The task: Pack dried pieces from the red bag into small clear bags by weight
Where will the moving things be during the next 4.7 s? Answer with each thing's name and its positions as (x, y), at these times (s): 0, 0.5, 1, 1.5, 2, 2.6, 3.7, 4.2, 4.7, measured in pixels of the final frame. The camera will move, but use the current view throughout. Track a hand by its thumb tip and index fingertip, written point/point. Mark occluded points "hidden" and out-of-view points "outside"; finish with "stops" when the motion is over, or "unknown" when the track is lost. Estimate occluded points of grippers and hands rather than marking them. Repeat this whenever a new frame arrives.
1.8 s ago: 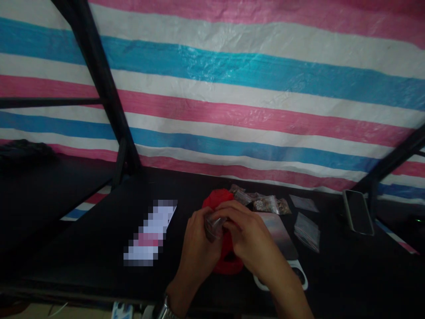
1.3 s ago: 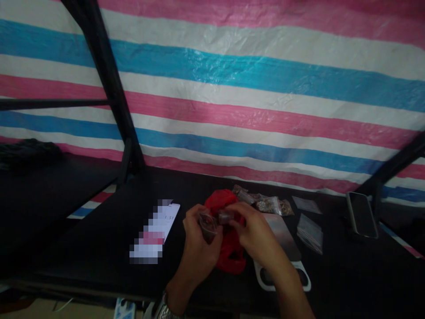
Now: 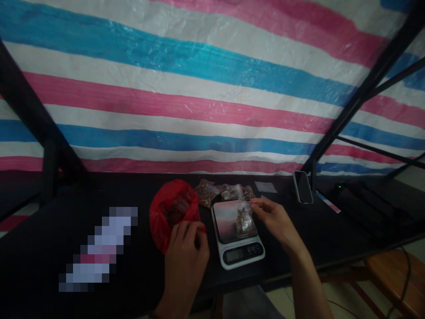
small clear zip bag of dried pieces: (244, 221) (242, 221) (242, 221) (242, 221) (243, 221) (225, 196) (195, 208) (197, 208) (202, 207)
left hand: (198, 230)/(205, 231) (205, 246)/(217, 242) (196, 245)/(208, 242) (196, 244)/(207, 242) (197, 242)/(209, 242) (215, 201)/(216, 197) (184, 195)/(187, 200) (194, 196)/(199, 198) (199, 198)/(202, 199)
right hand: (250, 202)/(249, 201) (259, 194)/(255, 196) (252, 199)/(249, 203) (247, 202)/(245, 207) (245, 202)/(243, 206) (238, 190)/(232, 196) (202, 192)/(203, 198) (199, 193)/(199, 200) (206, 193)/(204, 199)

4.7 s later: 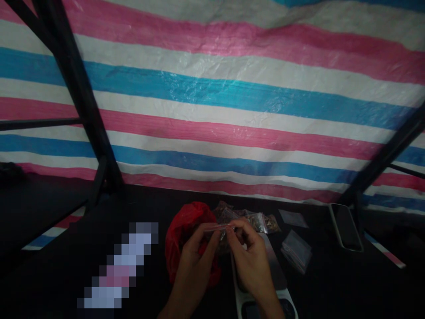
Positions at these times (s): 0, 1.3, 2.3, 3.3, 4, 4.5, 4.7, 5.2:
small clear zip bag of dried pieces: (221, 239) (213, 249) (223, 214) stops
small clear zip bag: hidden hidden (294, 245) (224, 257) (157, 244) (179, 255) (172, 249) (166, 249)
small clear scoop cup: (201, 231) (201, 231) (201, 231) hidden (200, 233) (202, 241) (210, 237) (207, 222)
left hand: (220, 230)/(222, 229) (208, 233)/(212, 236) (204, 251)/(215, 245) (230, 258)/(226, 235) (167, 224)/(171, 226) (186, 236)/(187, 241) (178, 230)/(182, 232) (172, 233)/(177, 231)
right hand: (228, 226)/(225, 231) (216, 235)/(214, 240) (294, 249)/(290, 244) (239, 243)/(233, 233) (202, 232)/(200, 230) (213, 243)/(195, 236) (221, 240)/(208, 228) (213, 224)/(203, 214)

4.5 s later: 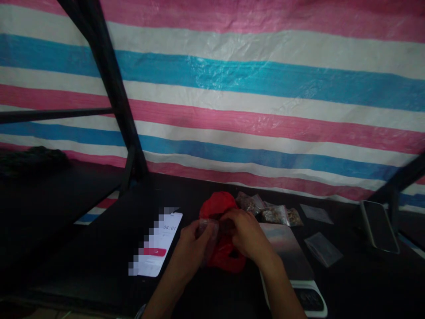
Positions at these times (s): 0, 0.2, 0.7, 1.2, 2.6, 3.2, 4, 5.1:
small clear zip bag: (208, 237) (203, 232) (197, 230) (197, 230) (200, 226) (211, 227) (210, 232) (191, 227)
small clear scoop cup: (226, 227) (234, 224) (232, 210) (224, 213) (226, 226) (227, 219) (218, 225) (227, 224)
red plastic bag: (221, 232) (222, 227) (220, 223) (216, 221) (219, 225) (226, 231) (226, 231) (223, 226)
left hand: (214, 221)/(213, 226) (207, 215)/(209, 217) (203, 217)/(205, 216) (202, 215)/(207, 215) (205, 208)/(209, 210) (217, 229)/(219, 213) (218, 231)/(220, 219) (197, 212)/(200, 207)
right hand: (237, 230)/(220, 221) (244, 228)/(230, 215) (238, 212)/(228, 202) (233, 217)/(222, 206) (228, 235)/(215, 223) (233, 225)/(224, 214) (230, 229)/(209, 219) (237, 233)/(223, 220)

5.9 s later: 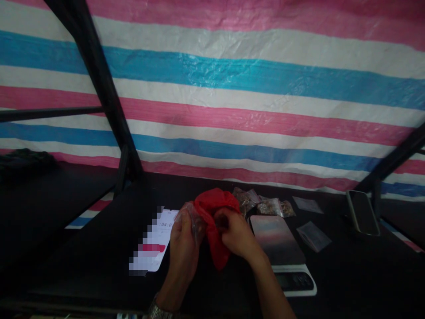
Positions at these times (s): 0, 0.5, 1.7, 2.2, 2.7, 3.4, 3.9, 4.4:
small clear zip bag: (193, 223) (191, 224) (208, 225) (191, 219) (196, 240) (198, 232) (199, 232) hidden
small clear scoop cup: (222, 222) (222, 224) (214, 217) (226, 202) (224, 242) (228, 224) (227, 226) (226, 223)
red plastic bag: (216, 225) (217, 227) (198, 220) (198, 220) (212, 228) (219, 225) stops
left hand: (192, 205)/(195, 205) (190, 204)/(195, 204) (210, 227)/(208, 207) (205, 213)/(199, 207) (209, 237)/(208, 240) (214, 224)/(212, 227) (211, 216)/(209, 216) unknown
right hand: (222, 231)/(212, 222) (221, 230)/(219, 220) (225, 221)/(206, 216) (229, 208)/(220, 194) (225, 255)/(215, 255) (237, 232)/(225, 219) (236, 235)/(222, 223) (226, 229)/(220, 218)

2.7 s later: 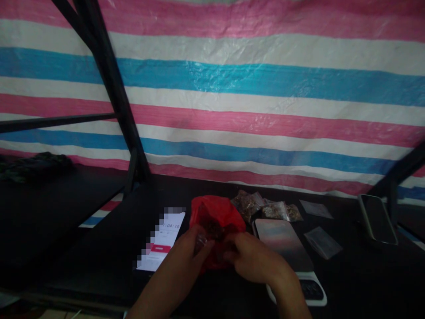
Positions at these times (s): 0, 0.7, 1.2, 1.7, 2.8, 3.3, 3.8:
small clear zip bag: (201, 242) (203, 234) (204, 234) hidden (207, 233) (216, 235) (204, 229)
small clear scoop cup: (228, 245) (232, 226) (232, 229) (230, 225) (230, 225) (221, 226) (236, 222)
red plastic bag: (216, 229) (223, 227) (225, 226) (224, 225) (229, 227) stops
left hand: (213, 239)/(212, 242) (218, 226)/(217, 229) (215, 218)/(214, 217) unknown
right hand: (229, 258)/(219, 258) (242, 235)/(229, 222) (241, 238)/(226, 225) (231, 232)/(224, 220) (234, 229)/(228, 219) (232, 231)/(210, 221) (242, 227)/(229, 216)

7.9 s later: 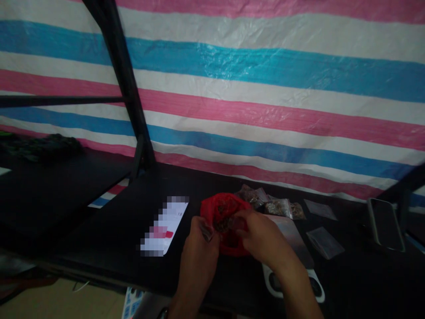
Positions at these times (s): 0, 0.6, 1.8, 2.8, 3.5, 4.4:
small clear zip bag: (206, 232) (198, 225) (209, 226) (199, 222) (197, 221) (201, 225)
small clear scoop cup: (234, 224) (232, 222) (216, 220) (228, 224) (234, 224) (231, 224)
red plastic bag: (225, 223) (223, 220) (215, 222) (215, 222) (224, 220) (223, 227)
left hand: (215, 230)/(211, 228) (212, 224)/(206, 219) (219, 221)/(217, 215) (205, 229)/(204, 217) (208, 226)/(204, 216) (215, 223)/(208, 213)
right hand: (243, 232)/(232, 225) (244, 229)/(231, 220) (230, 227)/(208, 211) (237, 231)/(225, 221) (244, 231)/(235, 216) (238, 234)/(228, 223)

